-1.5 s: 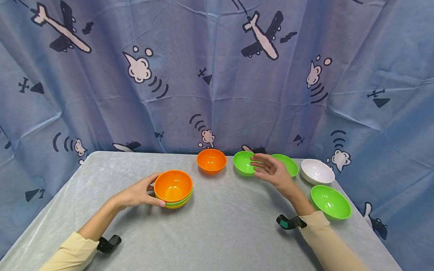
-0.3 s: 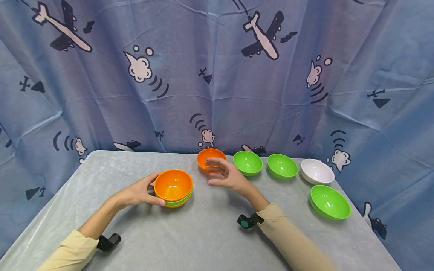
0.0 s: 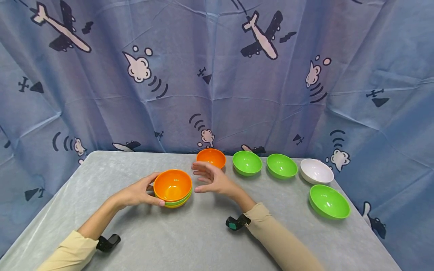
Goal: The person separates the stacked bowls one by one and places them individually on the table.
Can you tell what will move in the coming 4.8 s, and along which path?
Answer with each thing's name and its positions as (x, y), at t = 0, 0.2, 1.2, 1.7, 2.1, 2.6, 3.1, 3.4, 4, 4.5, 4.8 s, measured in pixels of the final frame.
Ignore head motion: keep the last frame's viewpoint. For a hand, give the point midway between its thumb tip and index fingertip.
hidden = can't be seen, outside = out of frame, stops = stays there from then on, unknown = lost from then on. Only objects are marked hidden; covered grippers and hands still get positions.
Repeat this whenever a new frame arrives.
orange plastic bowl: (173, 185) (173, 185) (172, 185) (174, 183) (177, 176) (185, 173) (198, 173) (206, 172) (217, 173) (228, 174) (236, 176)
right hand: (201, 176) (195, 179) (186, 183) (186, 180) (189, 174) (196, 172) (209, 171) (216, 170) (228, 170) (239, 172) (247, 174)

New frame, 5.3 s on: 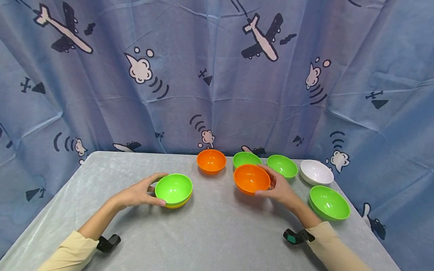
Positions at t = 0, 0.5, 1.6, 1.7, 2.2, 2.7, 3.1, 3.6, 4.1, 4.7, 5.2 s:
orange plastic bowl: (252, 180) (267, 187) (286, 197) stops
right hand: (263, 178) (278, 185) (296, 194) (296, 194) (297, 191) (297, 186) (297, 181) (293, 174) (279, 165) (255, 160) (239, 162)

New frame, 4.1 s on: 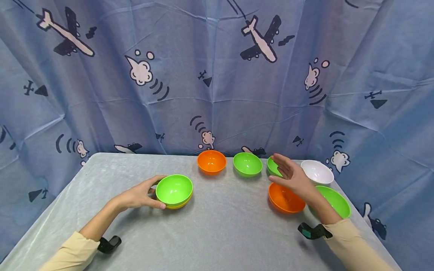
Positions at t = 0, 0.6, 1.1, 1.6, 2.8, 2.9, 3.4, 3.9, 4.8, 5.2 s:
right hand: (278, 165) (255, 161) (239, 163) (224, 167) (200, 178) (199, 180) (191, 186) (187, 188) (187, 187) (189, 183)

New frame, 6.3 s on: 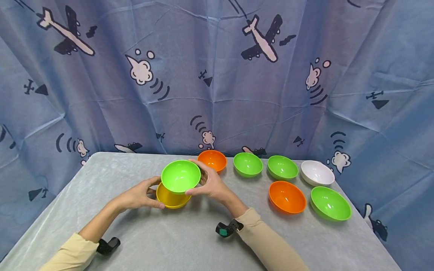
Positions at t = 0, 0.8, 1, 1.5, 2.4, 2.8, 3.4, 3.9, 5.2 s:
green plastic bowl: (180, 177) (194, 179) (196, 178) (205, 177) (223, 183) (231, 186) (239, 192) (243, 192) (245, 192)
right hand: (195, 175) (207, 177) (210, 177) (218, 176) (235, 182) (243, 185) (251, 191) (254, 192) (256, 193)

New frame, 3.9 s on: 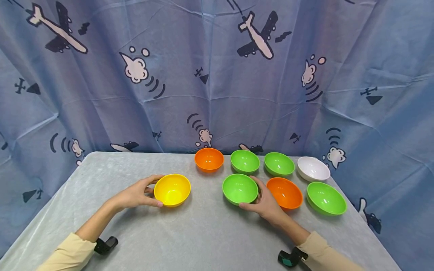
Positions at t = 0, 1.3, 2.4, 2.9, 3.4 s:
yellow plastic bowl: (172, 190) (172, 190) (187, 188) (202, 187) hidden
left hand: (172, 188) (173, 188) (189, 186) (204, 185) unknown

